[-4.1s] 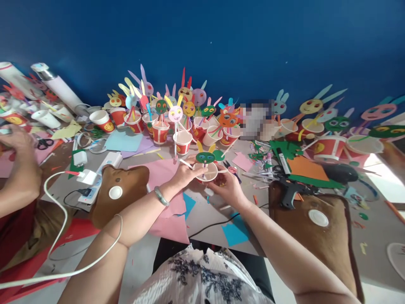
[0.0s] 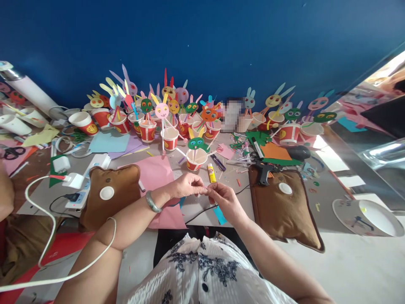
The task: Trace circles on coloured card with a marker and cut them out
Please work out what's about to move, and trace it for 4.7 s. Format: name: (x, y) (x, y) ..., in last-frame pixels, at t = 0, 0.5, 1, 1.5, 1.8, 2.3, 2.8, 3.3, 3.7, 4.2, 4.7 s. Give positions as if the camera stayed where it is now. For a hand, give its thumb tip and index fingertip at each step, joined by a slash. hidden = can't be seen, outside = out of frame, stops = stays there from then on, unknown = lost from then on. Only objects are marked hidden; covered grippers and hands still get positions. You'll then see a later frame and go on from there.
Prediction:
black hot glue gun: (264, 171) (264, 171) (264, 171) (264, 171) (259, 169) (267, 175) (312, 176) (237, 197) stops
small pink paper cutout: (208, 189) (206, 189) (206, 186) (207, 187) (207, 189) (207, 191) (206, 187) (205, 185) (205, 180) (208, 186) (206, 183)
left hand: (212, 192)/(202, 191) (210, 191)/(203, 194) (207, 189)/(205, 191) (208, 188)/(203, 190) (211, 190)/(202, 191) (208, 191)/(203, 193) (204, 188)/(201, 190) (202, 186)/(201, 188) (204, 181)/(204, 182) (202, 186)/(206, 187) (205, 183)/(206, 184)
right hand: (205, 187)/(207, 194) (206, 187)/(207, 194) (209, 185)/(206, 189) (210, 185)/(211, 191) (251, 172)/(261, 170) (264, 180)/(275, 172) (294, 186)/(293, 183) (229, 205)/(224, 203) (230, 199)/(224, 198) stops

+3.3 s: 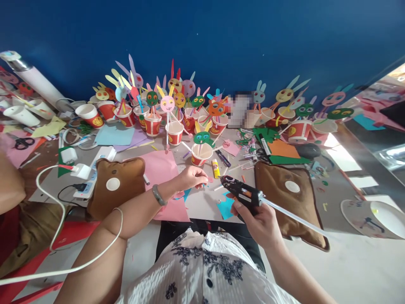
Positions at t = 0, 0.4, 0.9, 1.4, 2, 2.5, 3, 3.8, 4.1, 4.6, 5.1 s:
black hot glue gun: (243, 193) (244, 190) (243, 190) (244, 190) (244, 189) (240, 190) (251, 183) (242, 175) (241, 177) (242, 181) (242, 181)
large pink paper sheet: (163, 175) (163, 175) (163, 175) (163, 175) (163, 175) (163, 175) (163, 175) (163, 175) (163, 175) (164, 184) (160, 188)
small pink paper cutout: (210, 180) (210, 175) (214, 181) (212, 177) (220, 194) (219, 195) (209, 182) hidden hidden hidden hidden
left hand: (207, 181)/(206, 183) (209, 175)/(210, 177) (208, 180)/(212, 181) (210, 178)/(212, 178) (218, 193)/(215, 194) (217, 196)/(215, 197) (207, 183)/(204, 187) (196, 175)/(199, 179) (186, 177)/(190, 173) (180, 220)/(165, 197) (156, 217)/(143, 200)
right hand: (234, 200)/(228, 198) (235, 195)/(229, 194) (234, 195)/(229, 194) (233, 194)/(228, 193) (221, 196)/(229, 190) (223, 194)/(235, 176) (241, 190)/(247, 174) (242, 181)/(248, 163) (242, 183)/(246, 168) (183, 220)/(177, 206) (174, 213)/(169, 207)

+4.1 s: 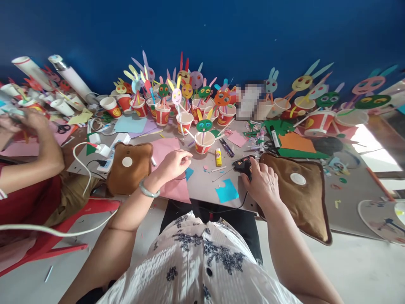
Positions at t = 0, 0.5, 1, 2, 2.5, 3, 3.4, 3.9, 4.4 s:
large pink paper sheet: (170, 165) (169, 167) (165, 168) (160, 173) (165, 170) (152, 168) (158, 164) (120, 143) (98, 146)
brown hot water bag: (129, 166) (129, 166) (129, 166) (119, 145) (124, 171) stops
left hand: (188, 161)/(193, 158) (182, 201)/(170, 178) (161, 195)/(151, 179) (101, 140)/(107, 134) (155, 202)/(148, 175) unknown
right hand: (244, 171)/(249, 158) (183, 196)/(178, 185) (175, 189)/(171, 184) (172, 194)/(176, 196) (165, 182)/(165, 186) (153, 206)/(145, 188) (159, 200)/(148, 188) (161, 195)/(161, 180) (164, 198)/(164, 180)

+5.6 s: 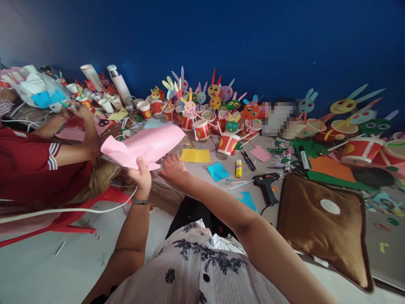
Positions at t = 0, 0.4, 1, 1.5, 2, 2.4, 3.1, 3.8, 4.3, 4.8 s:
large pink paper sheet: (144, 145) (155, 146) (179, 167) (204, 189) (204, 189) (190, 182) (187, 175) (190, 180) stops
brown hot water bag: (156, 162) (156, 162) (156, 162) (156, 162) (155, 160) (156, 153) (156, 160) stops
left hand: (138, 158)/(141, 157) (148, 165)/(149, 168) unknown

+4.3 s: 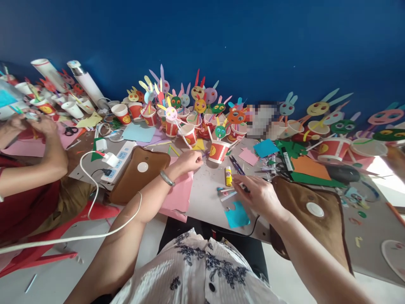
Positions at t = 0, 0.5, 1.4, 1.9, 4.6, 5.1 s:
paper cup with green bunny face and yellow ears: (219, 149) (215, 152) (215, 157) (216, 156) (213, 156) (211, 155)
left hand: (199, 162)/(199, 164) (200, 161)/(201, 164) (214, 170)/(210, 157) (215, 169)/(210, 159) stops
right hand: (234, 182)/(231, 177) (224, 153)/(225, 147) (223, 170)/(220, 161) (229, 178)/(227, 178) (247, 128)/(266, 127) (256, 131)/(266, 126)

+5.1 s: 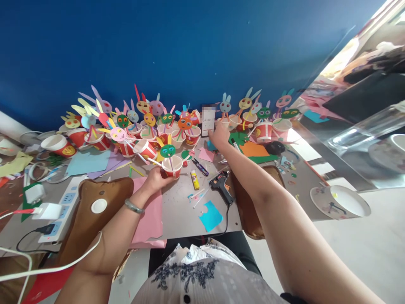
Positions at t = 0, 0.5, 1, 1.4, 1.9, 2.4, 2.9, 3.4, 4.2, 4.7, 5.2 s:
paper cup with green bunny face and yellow ears: (171, 165) (171, 165) (171, 164) (165, 161) (165, 160) (173, 168) stops
left hand: (178, 177)/(174, 171) (176, 177)/(170, 168) (176, 176)/(171, 170) (173, 171)/(166, 166) (171, 171)/(166, 167) (177, 177)/(174, 171) (177, 178)/(175, 171) (174, 179)/(172, 171) (179, 180)/(172, 168) (173, 177)/(171, 172) (190, 195)/(187, 198)
right hand: (206, 131)/(213, 124) (194, 147)/(195, 142) (200, 145)/(199, 142) (203, 165)/(198, 165) (214, 199)/(211, 201) (194, 196)/(198, 197) (196, 196)/(196, 197) (199, 201)/(200, 204) (196, 204)/(195, 208) (195, 206)/(195, 210) (192, 198)/(191, 199)

